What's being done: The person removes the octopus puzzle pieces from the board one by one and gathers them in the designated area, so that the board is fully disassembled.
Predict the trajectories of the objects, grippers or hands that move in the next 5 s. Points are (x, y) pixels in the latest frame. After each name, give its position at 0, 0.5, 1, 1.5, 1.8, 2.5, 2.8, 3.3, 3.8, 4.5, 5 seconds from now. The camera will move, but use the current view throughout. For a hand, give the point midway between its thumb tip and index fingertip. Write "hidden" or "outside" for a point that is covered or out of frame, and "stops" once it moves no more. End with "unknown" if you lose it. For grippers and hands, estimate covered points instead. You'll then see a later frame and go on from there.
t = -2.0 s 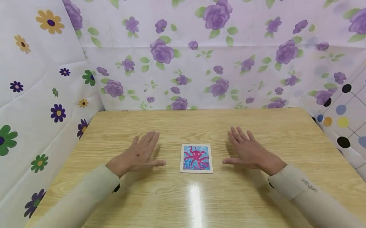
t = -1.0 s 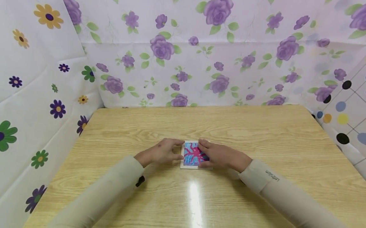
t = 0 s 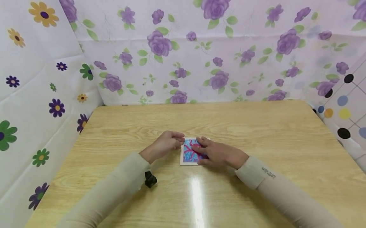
blue corner puzzle piece with pink tentacle tip: (188, 143) (188, 143) (188, 143) (188, 143) (188, 143) (188, 144) (189, 143) (183, 144) (177, 145) (159, 141) (149, 139)
left hand: (181, 139) (182, 137) (181, 136) (181, 136) (180, 136) (184, 138) (184, 137) (179, 138) (173, 139) (155, 136) (146, 134)

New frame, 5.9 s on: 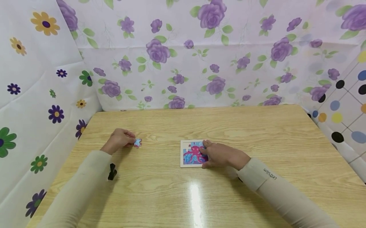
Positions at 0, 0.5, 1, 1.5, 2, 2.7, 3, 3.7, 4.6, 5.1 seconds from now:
left hand: (135, 138) (135, 137) (152, 139) (164, 140) (175, 142) (184, 143) (186, 145) stops

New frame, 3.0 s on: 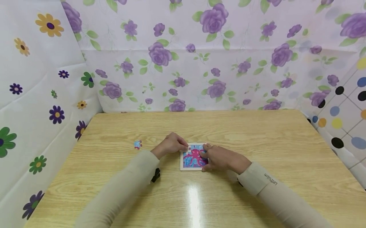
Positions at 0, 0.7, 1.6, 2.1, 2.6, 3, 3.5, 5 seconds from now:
blue edge puzzle piece with pink octopus head top: (196, 148) (196, 148) (196, 148) (196, 147) (195, 147) (185, 144) (171, 143) (150, 140)
left hand: (186, 147) (187, 148) (188, 148) (188, 147) (187, 146) (178, 144) (164, 144) (144, 141)

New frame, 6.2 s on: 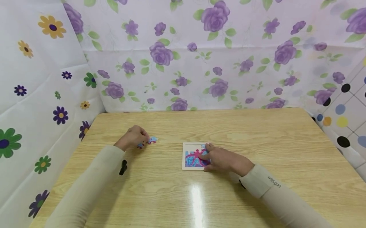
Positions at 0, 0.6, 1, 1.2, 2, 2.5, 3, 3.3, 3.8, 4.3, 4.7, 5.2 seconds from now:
blue corner puzzle piece with pink curve: (204, 147) (204, 147) (204, 147) (204, 147) (204, 147) (204, 147) (204, 147) (204, 147) (205, 147) (205, 146) (194, 141) (179, 140)
left hand: (148, 139) (170, 141) (186, 144) (192, 144) (198, 145) (198, 145) (198, 144) (199, 145) (199, 145) (198, 143) (187, 139) (172, 137)
right hand: (199, 162) (200, 164) (202, 166) (202, 166) (202, 165) (202, 165) (203, 165) stops

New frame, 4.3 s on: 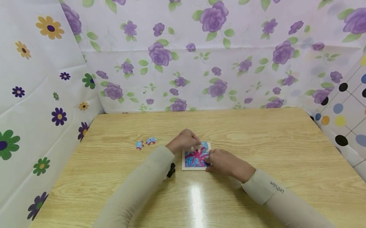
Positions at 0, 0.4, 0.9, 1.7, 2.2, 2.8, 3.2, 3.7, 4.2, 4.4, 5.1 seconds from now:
blue corner puzzle piece with pink curve: (204, 146) (193, 141) (178, 140) (165, 140) stops
left hand: (198, 143) (186, 139) (172, 137) (161, 136) (158, 136) (156, 137) (157, 136) (171, 143) (179, 147) (181, 150) (185, 152)
right hand: (204, 166) (204, 166) (204, 166) (205, 166) (205, 166) (205, 166) (205, 166) (203, 164) (196, 162) stops

